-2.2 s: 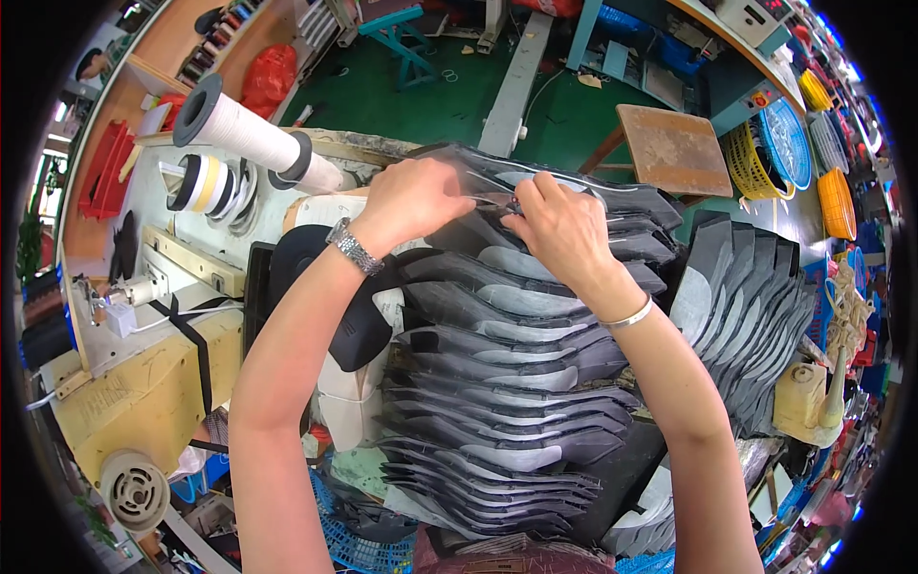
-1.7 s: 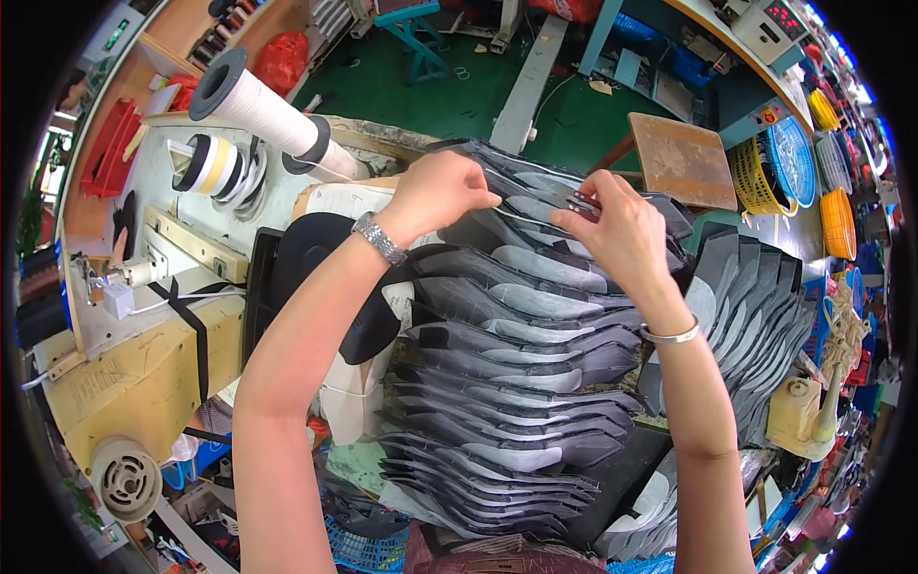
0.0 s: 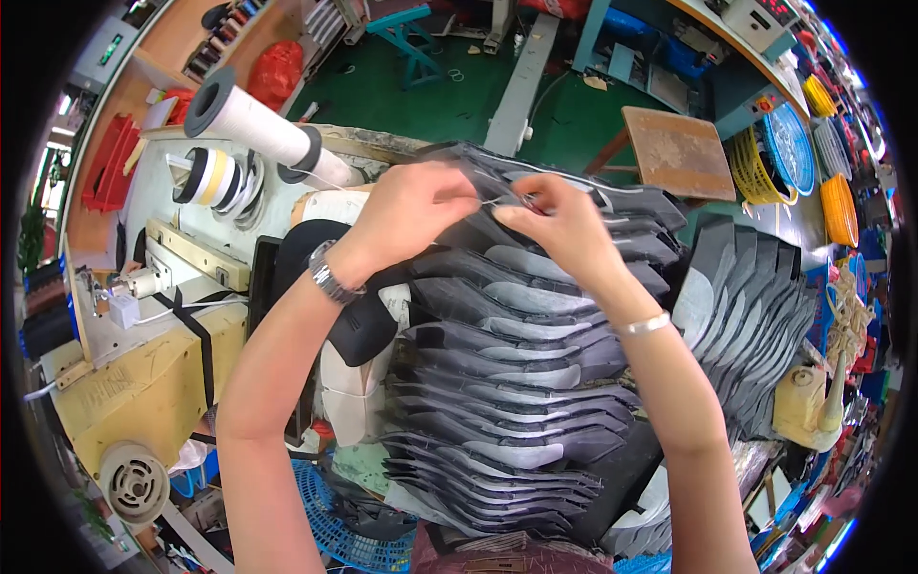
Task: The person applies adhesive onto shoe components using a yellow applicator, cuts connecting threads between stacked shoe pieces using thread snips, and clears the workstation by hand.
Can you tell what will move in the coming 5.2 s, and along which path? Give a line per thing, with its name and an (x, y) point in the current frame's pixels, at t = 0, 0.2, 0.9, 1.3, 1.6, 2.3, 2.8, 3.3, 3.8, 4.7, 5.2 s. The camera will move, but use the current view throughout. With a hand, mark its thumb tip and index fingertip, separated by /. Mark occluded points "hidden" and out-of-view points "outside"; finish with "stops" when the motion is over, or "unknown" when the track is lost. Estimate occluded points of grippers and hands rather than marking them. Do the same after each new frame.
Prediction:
metal thread snips: (522, 199) (538, 183) (625, 258) (511, 218) (510, 216) (606, 291) (559, 284) (502, 269) (626, 329) (509, 301) (502, 284)
thin white cord: (485, 202) (488, 214) (527, 242) (479, 212) (464, 205) (523, 281) (489, 254) (453, 260) (514, 332) (462, 282) (474, 304)
left hand: (464, 208)/(463, 200) (463, 216)/(457, 203) (479, 220)/(466, 213) (472, 213)/(452, 209) (447, 211)/(441, 207) (466, 275)/(462, 270) (479, 254)/(450, 252) (439, 261)/(434, 259) (449, 326)/(439, 315) (453, 292)/(431, 291) (456, 311)/(451, 294)
right hand: (507, 213)/(520, 197) (518, 219)/(521, 230) (624, 266)/(638, 263) (516, 233)/(538, 216) (507, 237)/(533, 215) (604, 300)/(613, 295) (552, 302)/(575, 277) (493, 287)/(515, 256) (593, 340)/(598, 342) (519, 319)/(533, 296) (481, 318)/(491, 317)

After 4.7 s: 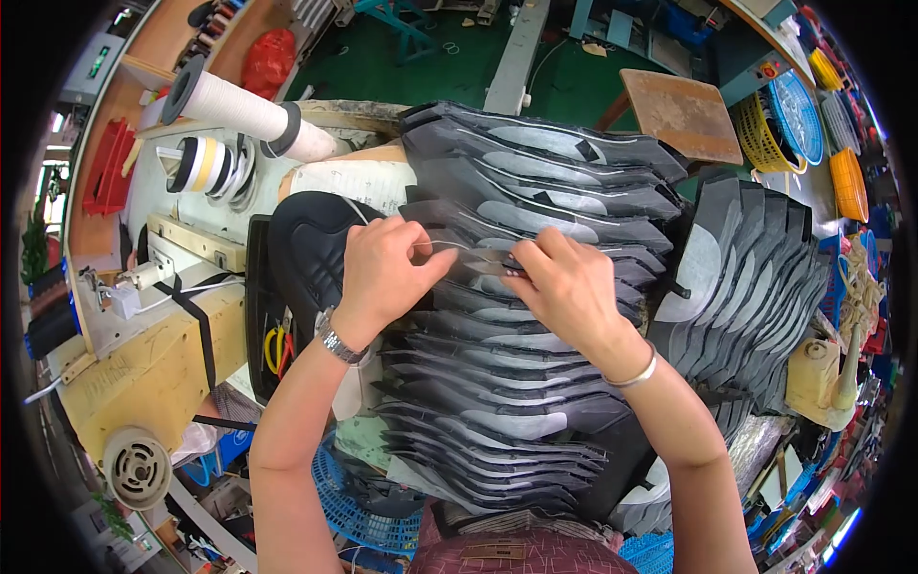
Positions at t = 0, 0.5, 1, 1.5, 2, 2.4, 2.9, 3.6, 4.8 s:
metal thread snips: (501, 263) (491, 244) (550, 268) (514, 372) (611, 296) (613, 300) (624, 297) (604, 300) (616, 340)
thin white cord: (452, 245) (462, 265) (448, 280) (445, 347) (514, 310) (507, 306) (513, 316) (478, 290) (514, 353)
left hand: (443, 255)/(420, 255) (443, 274)/(437, 256) (432, 305)/(423, 299) (428, 335)/(402, 279) (452, 316)/(445, 311) (457, 323)/(451, 318) (457, 325)/(453, 322) (451, 288)/(434, 290) (467, 371)/(465, 360)
right hand: (513, 281)/(525, 256) (469, 280)/(481, 279) (521, 294)/(514, 282) (501, 388)/(503, 394) (602, 308)/(607, 301) (592, 306)/(593, 287) (601, 311)/(608, 311) (585, 313)/(612, 289) (608, 341)/(611, 332)

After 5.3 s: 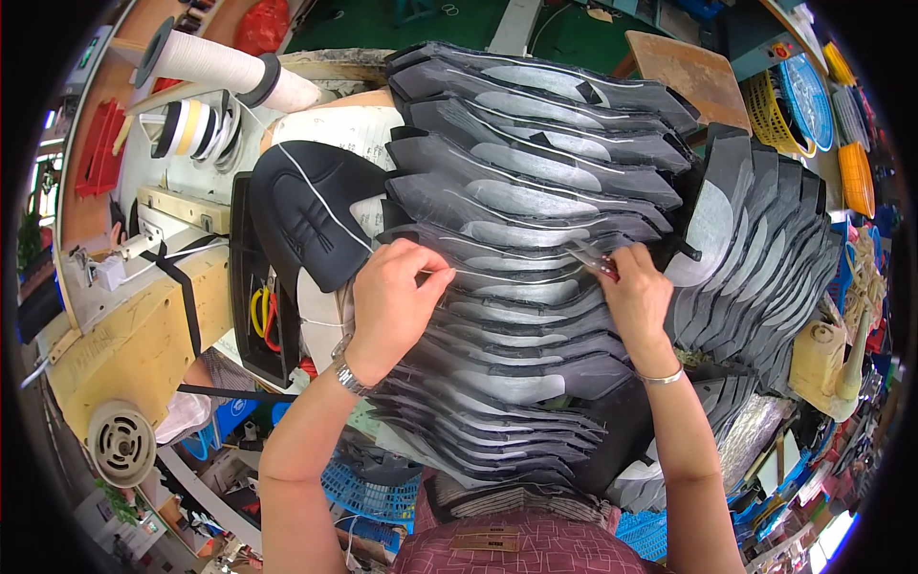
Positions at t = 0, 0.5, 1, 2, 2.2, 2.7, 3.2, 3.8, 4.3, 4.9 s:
metal thread snips: (598, 263) (469, 260) (482, 279) (561, 303) (482, 287) (494, 271) (607, 341) (558, 324) (457, 299) (473, 322)
thin white cord: (499, 280) (426, 262) (418, 273) (454, 278) (426, 279) (433, 285) (484, 339) (452, 297) (422, 300) (416, 313)
left hand: (447, 272)/(437, 270) (425, 265)/(411, 265) (411, 277)/(410, 240) (442, 277)/(420, 278) (421, 278)/(399, 274) (412, 295)/(411, 285) (420, 346)/(416, 333) (439, 296)/(419, 301) (404, 307)/(401, 305) (402, 319)/(404, 292)
right hand: (598, 269)/(612, 261) (483, 280)/(501, 267) (454, 303)/(472, 300) (550, 318)/(575, 295) (495, 307)/(509, 286) (459, 295)/(483, 272) (586, 346)/(594, 343) (539, 340)/(564, 319) (466, 314)/(484, 311) (442, 352)/(460, 339)

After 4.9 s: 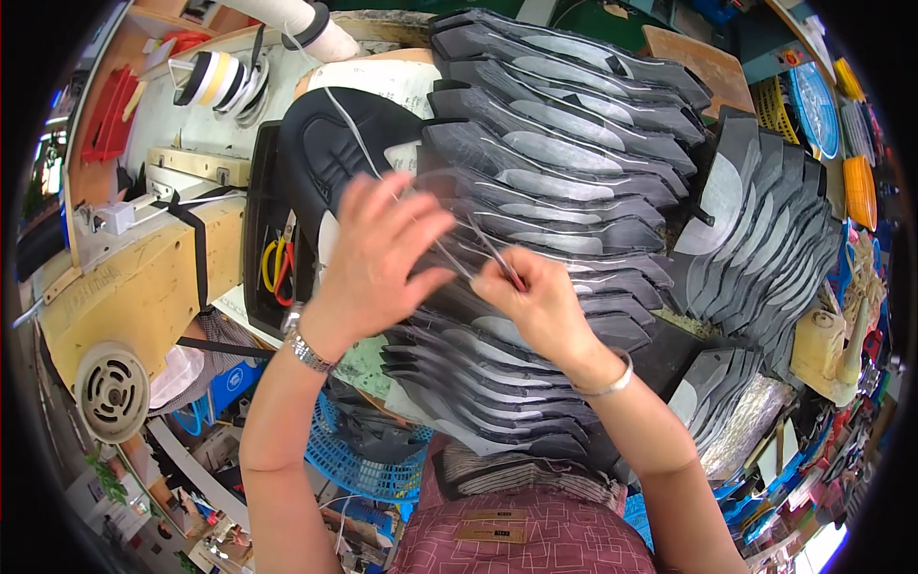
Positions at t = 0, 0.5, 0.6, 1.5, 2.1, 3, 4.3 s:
metal thread snips: (503, 265) (603, 306) (601, 299) (495, 267) (555, 325) (567, 313) (584, 344)
thin white cord: (448, 254) (514, 299) (510, 295) (444, 262) (452, 258) (485, 289) (496, 339)
left hand: (435, 256)/(441, 226) (454, 295)/(450, 292) (455, 284)/(449, 281) (429, 268)/(426, 264) (409, 246)/(404, 217) (462, 283)/(446, 282) (432, 318)/(420, 316)
right hand: (472, 293)/(488, 284) (599, 311)/(608, 306) (600, 308)/(609, 303) (512, 277)/(518, 278) (534, 333)/(548, 324) (557, 334)/(581, 309) (577, 354)/(588, 351)

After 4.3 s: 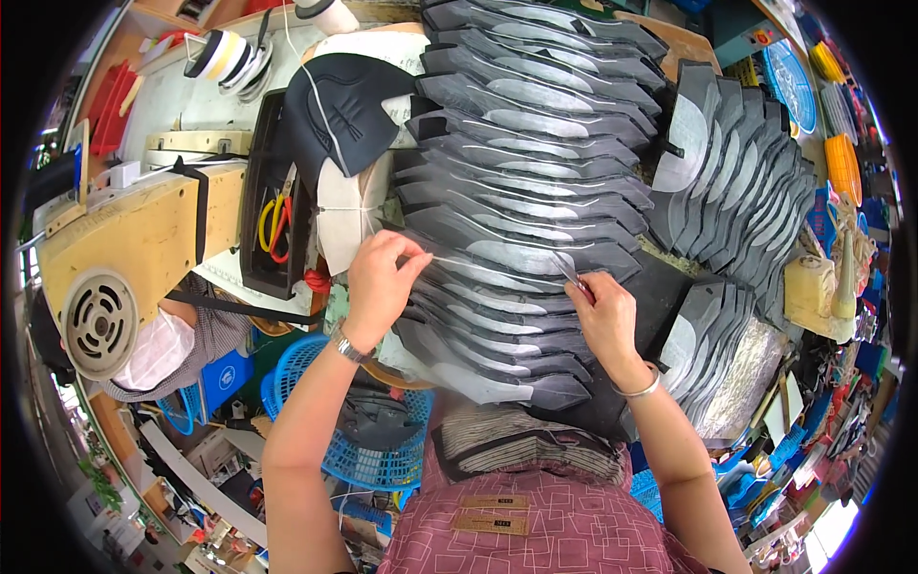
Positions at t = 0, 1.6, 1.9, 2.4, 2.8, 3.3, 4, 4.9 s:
metal thread snips: (575, 278) (577, 305) (568, 289) (451, 255) (462, 226) (569, 324) (498, 297) (543, 334)
thin white cord: (488, 274) (478, 300) (481, 282) (422, 249) (436, 246) (476, 311) (439, 271) (454, 276)
left hand: (425, 255)/(413, 255) (425, 293)/(419, 286) (437, 262)/(426, 259) (415, 249)/(405, 244) (423, 262)/(424, 243) (422, 300)/(414, 292) (437, 276)/(416, 264) (403, 259)/(402, 217)
right hand: (568, 288)/(579, 285) (561, 312)/(575, 310) (573, 295)/(587, 296) (460, 271)/(476, 258) (447, 254)/(467, 245) (550, 334)/(562, 332) (499, 311)/(516, 293) (517, 342)/(532, 345)

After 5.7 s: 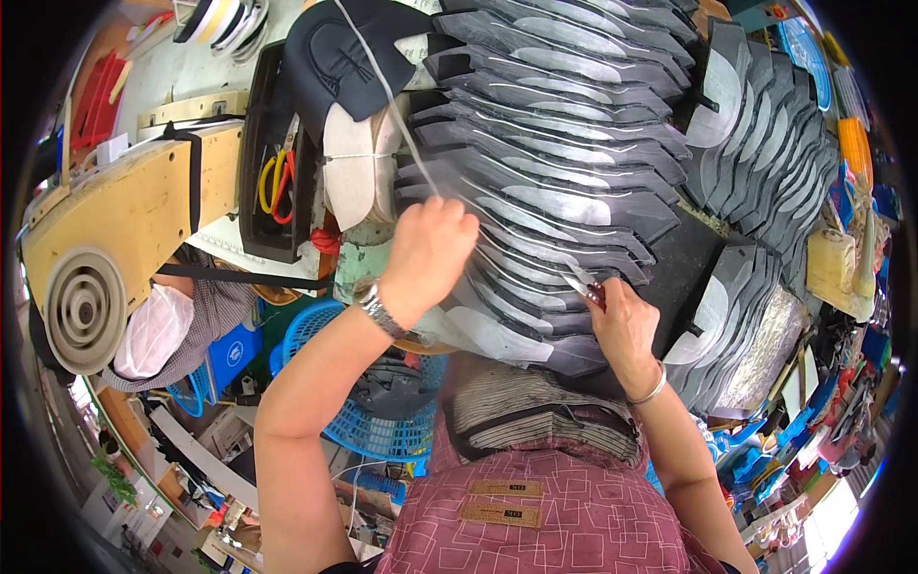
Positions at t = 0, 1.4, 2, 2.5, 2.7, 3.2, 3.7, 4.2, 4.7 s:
metal thread snips: (585, 286) (613, 331) (572, 327) (564, 310) (489, 271) (475, 256) (575, 324) (568, 333) (492, 293)
thin white cord: (502, 270) (503, 311) (502, 309) (476, 270) (446, 253) (438, 249) (487, 278) (499, 318) (450, 272)
left hand: (466, 241)/(460, 235) (423, 278)/(421, 256) (452, 283)/(435, 276) (459, 260)/(438, 251) (442, 260)/(428, 247) (426, 253)/(424, 247) (422, 254)/(431, 210) (448, 288)/(444, 280) (443, 279)/(429, 268)
right hand: (590, 295)/(605, 297) (582, 334)/(592, 339) (568, 330)/(575, 322) (556, 319)/(578, 308) (500, 287)/(514, 272) (490, 270)/(502, 257) (545, 342)/(552, 347) (566, 342)/(576, 339) (504, 311)/(525, 293)

